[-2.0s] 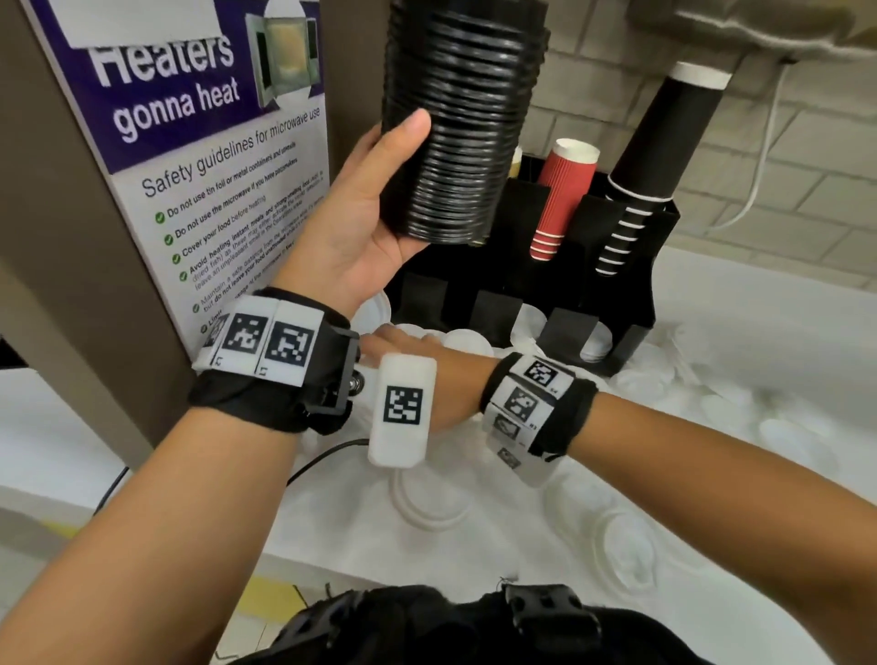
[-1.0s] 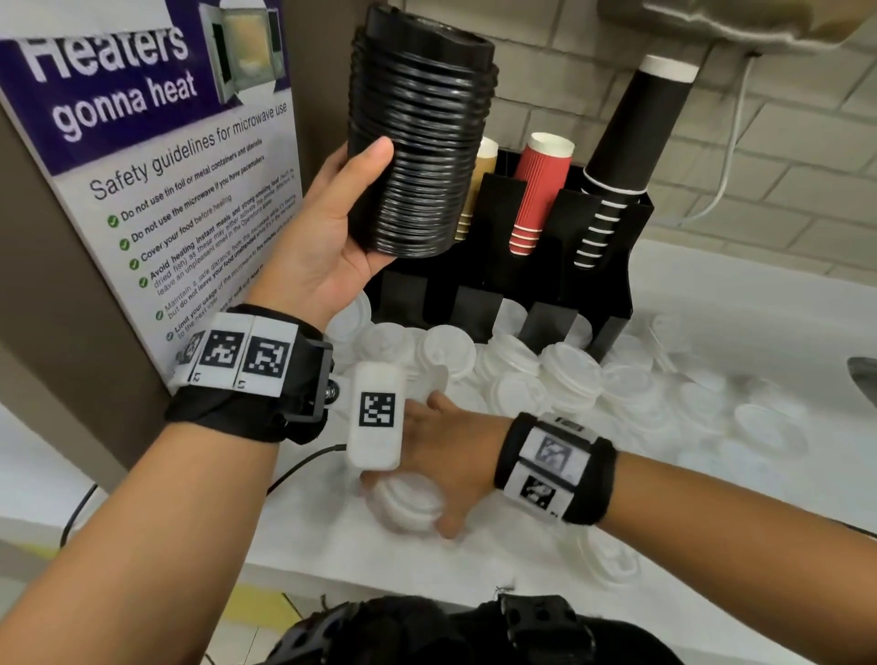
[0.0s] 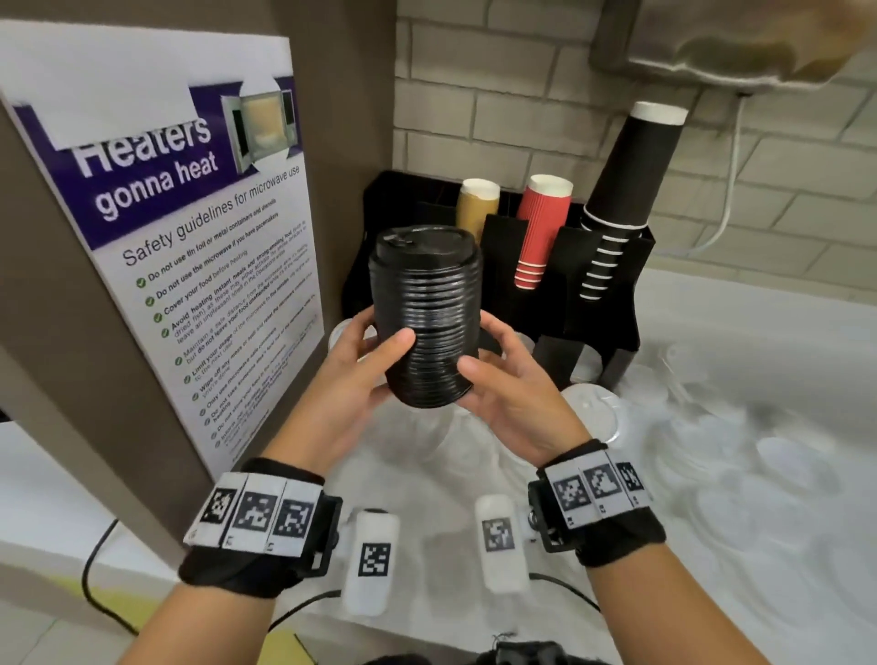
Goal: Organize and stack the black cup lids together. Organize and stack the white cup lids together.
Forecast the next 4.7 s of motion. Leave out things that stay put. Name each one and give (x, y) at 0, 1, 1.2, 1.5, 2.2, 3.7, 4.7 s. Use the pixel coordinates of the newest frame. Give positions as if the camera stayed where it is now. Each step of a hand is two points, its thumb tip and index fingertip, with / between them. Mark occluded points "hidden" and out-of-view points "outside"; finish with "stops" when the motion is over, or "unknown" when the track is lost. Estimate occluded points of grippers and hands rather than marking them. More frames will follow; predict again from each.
stack of black cup lids: (426, 315) (357, 370) (364, 381) (354, 442) (333, 468) (296, 432) (296, 432)
left hand: (419, 331)/(399, 302) (362, 332)/(319, 294) (373, 358)/(343, 306) (377, 459)/(339, 365) (331, 451)/(307, 388) (411, 322)/(415, 303) (473, 327)/(418, 255)
right hand: (452, 370)/(460, 316) (388, 426)/(391, 363) (390, 437)/(393, 371) (375, 502)/(372, 415) (362, 506)/(361, 426) (506, 330)/(510, 322) (514, 274)/(496, 265)

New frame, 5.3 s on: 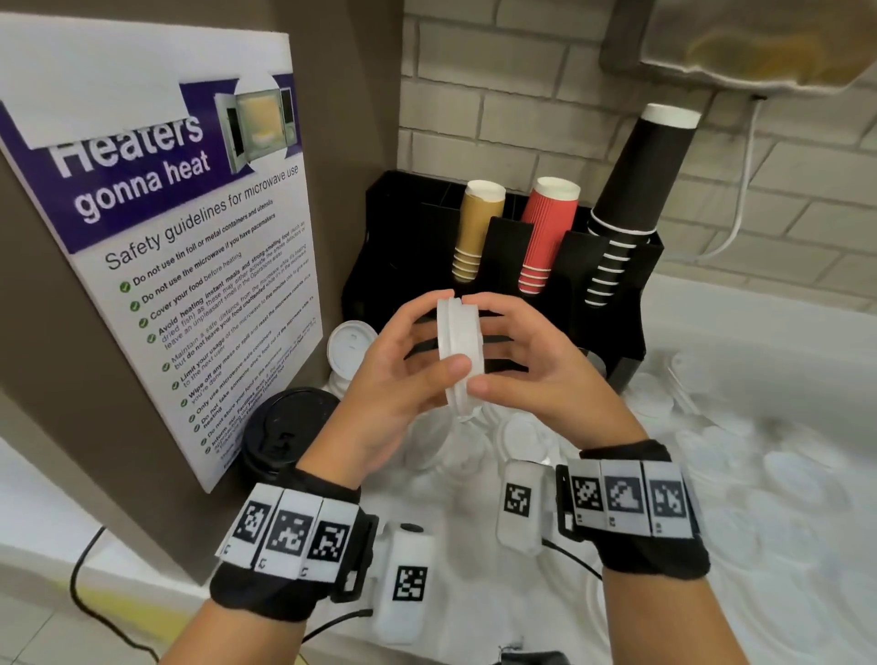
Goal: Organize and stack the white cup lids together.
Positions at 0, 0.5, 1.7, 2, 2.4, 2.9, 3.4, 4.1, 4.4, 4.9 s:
stack of white cup lids: (459, 354) (436, 345) (377, 317) (434, 350) (452, 360) (405, 335) (400, 341) (395, 340) (420, 357) (484, 392)
white cup lid: hidden hidden (446, 300) (458, 351) (467, 360) hidden hidden hidden hidden hidden
white cup lid: hidden hidden hidden hidden hidden (460, 467) (449, 466) (443, 461) (489, 380) (506, 395)
left hand: (477, 360)/(458, 293) (439, 339)/(435, 293) (383, 292)/(380, 239) (454, 329)/(446, 267) (469, 338)/(464, 277) (420, 319)/(411, 271) (421, 327)/(405, 273) (402, 315)/(408, 283) (426, 331)/(441, 293) (497, 366)/(506, 327)
right hand: (466, 381)/(464, 299) (448, 359)/(446, 281) (439, 324)/(438, 256) (452, 374)/(465, 309) (461, 382)/(470, 303) (469, 428)/(461, 427) (461, 490)/(435, 428) (456, 487)/(431, 425) (481, 413)/(492, 339) (501, 429)/(513, 341)

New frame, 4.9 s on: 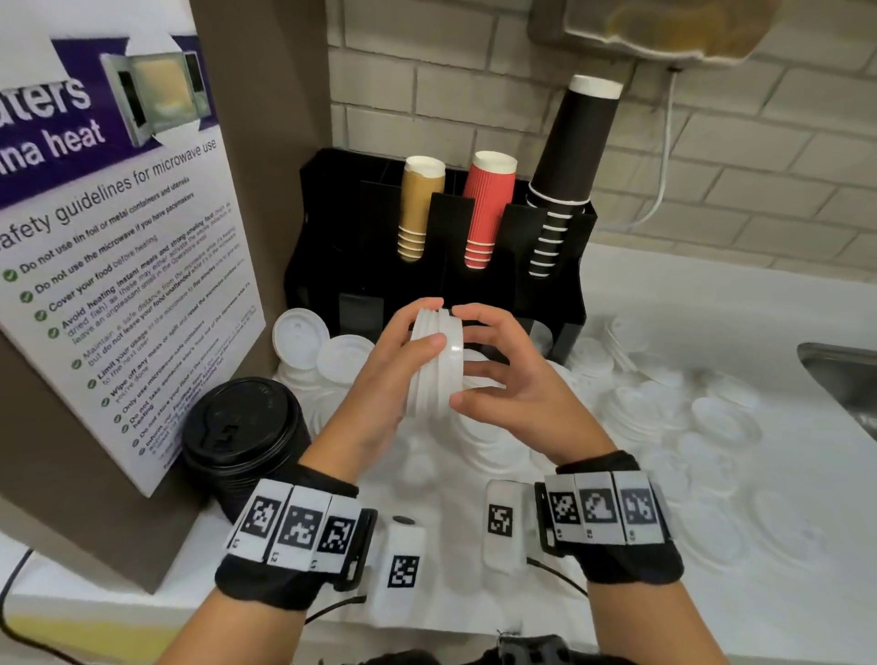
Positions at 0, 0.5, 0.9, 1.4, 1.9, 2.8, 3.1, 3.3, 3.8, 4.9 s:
stack of white cup lids: (430, 363) (430, 353) (416, 343) (417, 340) (413, 348) (439, 364) (447, 354) (442, 354) (392, 332) (393, 354)
white cup lid: (570, 553) (570, 553) (570, 552) (576, 466) hidden hidden hidden hidden hidden hidden
white cup lid: (529, 514) (529, 514) (529, 514) (529, 514) (528, 517) (464, 364) (464, 354) hidden hidden hidden
white cup lid: hidden (483, 419) (483, 419) (483, 419) (483, 419) (483, 419) (483, 419) (483, 419) (468, 424) (490, 376)
left hand: (440, 337)/(448, 298) (448, 340)/(440, 296) (430, 327)/(422, 284) (430, 325)/(423, 279) (428, 337)/(417, 295) (450, 342)/(451, 304) (460, 334)/(455, 297) (463, 343)/(450, 299) (402, 319)/(389, 274) (406, 340)/(393, 298)
right hand: (449, 397)/(455, 311) (484, 376)/(478, 318) (568, 579)/(528, 486) (581, 518)/(553, 435) (558, 559)/(495, 481) (464, 382)/(468, 320) (455, 378)/(469, 311) (471, 357)/(479, 306) (470, 458)/(454, 393) (491, 406)/(475, 342)

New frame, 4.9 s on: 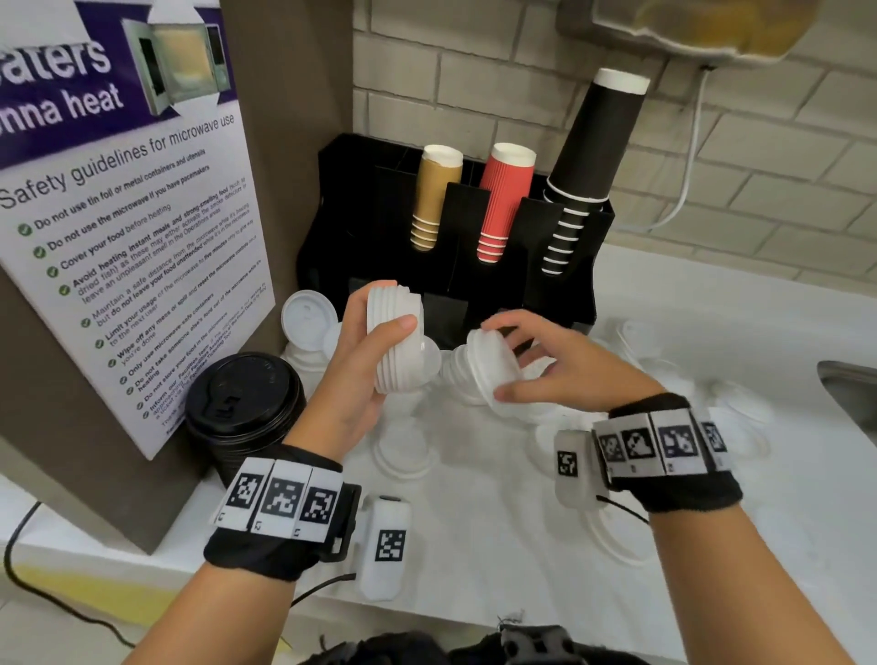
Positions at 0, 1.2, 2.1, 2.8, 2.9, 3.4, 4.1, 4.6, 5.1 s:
stack of white cup lids: (396, 337) (410, 337) (393, 323) (387, 324) (385, 324) (380, 323) (387, 327) (385, 328) (411, 326)
white cup lid: (492, 367) (431, 335) hidden hidden hidden hidden hidden hidden hidden
white cup lid: hidden hidden (479, 424) (494, 446) stops
white cup lid: hidden hidden hidden hidden hidden (460, 382) (451, 388) (459, 352) (452, 326)
left hand: (409, 324)/(400, 282) (427, 328)/(413, 282) (405, 312)/(394, 266) (401, 313)/(386, 264) (393, 311)/(382, 264) (385, 306)/(371, 262) (395, 317)/(384, 269) (403, 320)/(379, 272) (423, 311)/(411, 269)
right hand: (492, 397)/(480, 333) (468, 336)/(477, 303) (493, 468)/(455, 404) (441, 404)/(444, 350) (435, 399)/(436, 344) (464, 382)/(447, 332) (462, 414)/(439, 371) (458, 375)/(445, 325) (444, 348)/(455, 285)

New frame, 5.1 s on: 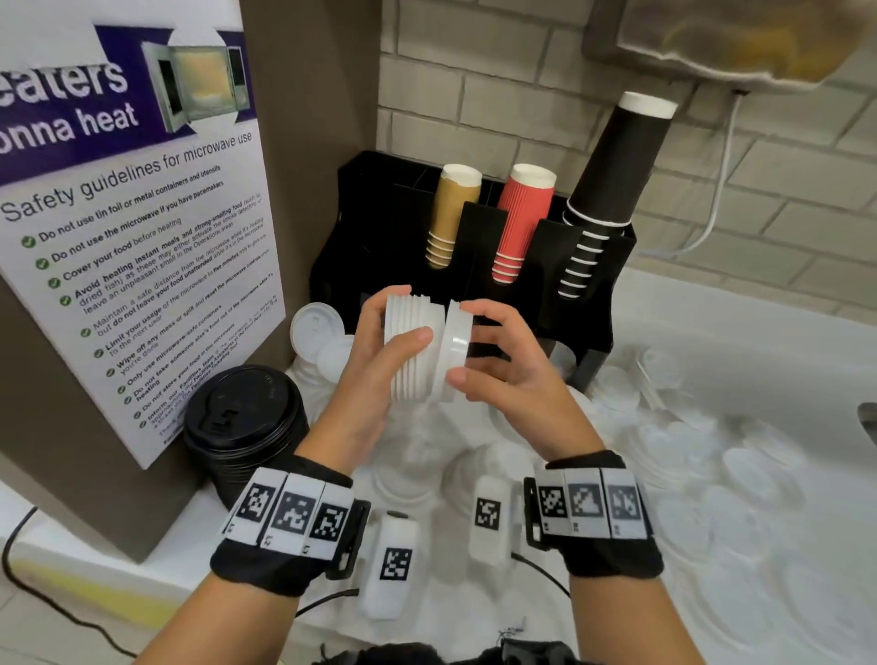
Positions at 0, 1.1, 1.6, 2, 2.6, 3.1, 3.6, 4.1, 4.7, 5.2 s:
stack of white cup lids: (412, 348) (332, 303) (301, 289) (299, 278) (279, 284) (270, 287) (286, 289) (333, 306) (335, 307) (273, 278)
white cup lid: (454, 351) (362, 298) hidden hidden hidden hidden hidden hidden hidden hidden
white cup lid: hidden hidden hidden hidden hidden hidden (395, 342) (378, 307) (362, 304) hidden
left hand: (424, 334)/(416, 290) (346, 290)/(319, 239) (311, 274)/(291, 228) (308, 260)/(291, 215) (286, 266)/(268, 218) (279, 269)/(260, 221) (296, 269)/(281, 226) (343, 292)/(327, 245) (344, 297)/(324, 246) (282, 264)/(253, 219)
right hand: (445, 373)/(460, 308) (402, 425)/(372, 370) (464, 426)/(426, 383) (345, 459)/(323, 397) (338, 458)/(330, 425) (376, 407)/(379, 364) (393, 363)/(381, 315) (374, 329)/(381, 258) (359, 322)/(361, 246) (327, 382)/(300, 370)

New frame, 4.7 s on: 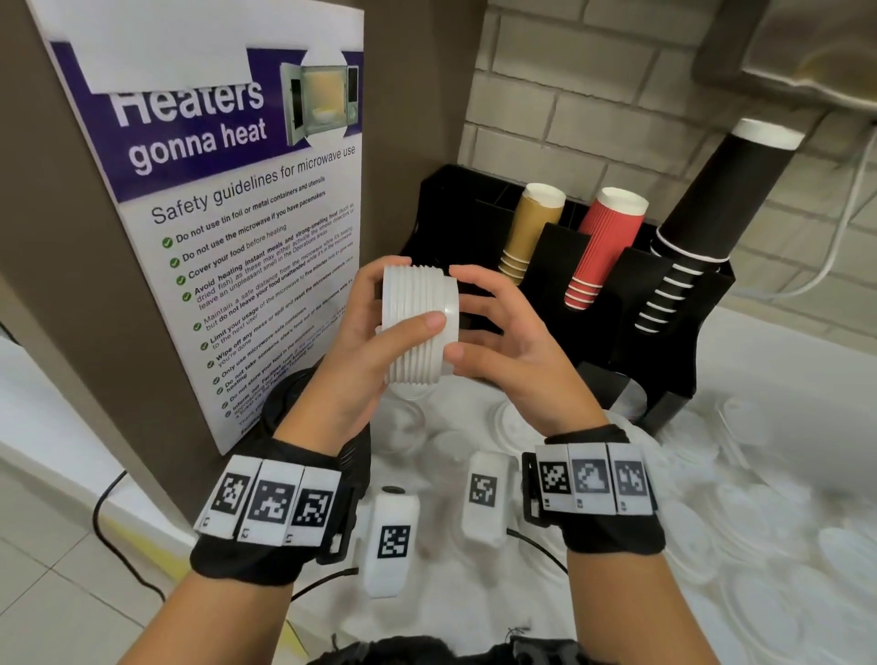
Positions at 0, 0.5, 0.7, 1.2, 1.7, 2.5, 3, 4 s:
stack of white cup lids: (419, 325) (364, 290) (359, 291) (359, 289) (356, 285) (357, 284) (371, 285) (571, 410)
white cup lid: hidden hidden hidden hidden (379, 366) (373, 370) (402, 361) (606, 421)
left hand: (434, 318)/(414, 263) (377, 280)/(351, 230) (371, 281)/(349, 234) (373, 274)/(348, 226) (369, 274)/(346, 223) (371, 275)/(348, 225) (384, 275)/(364, 223) (589, 416)/(572, 346)
right hand: (442, 344)/(452, 266) (388, 390)/(363, 374) (383, 392)/(380, 370) (364, 373)/(362, 347) (402, 378)/(400, 357) (381, 387)/(367, 356) (373, 360)/(376, 313) (613, 416)/(607, 363)

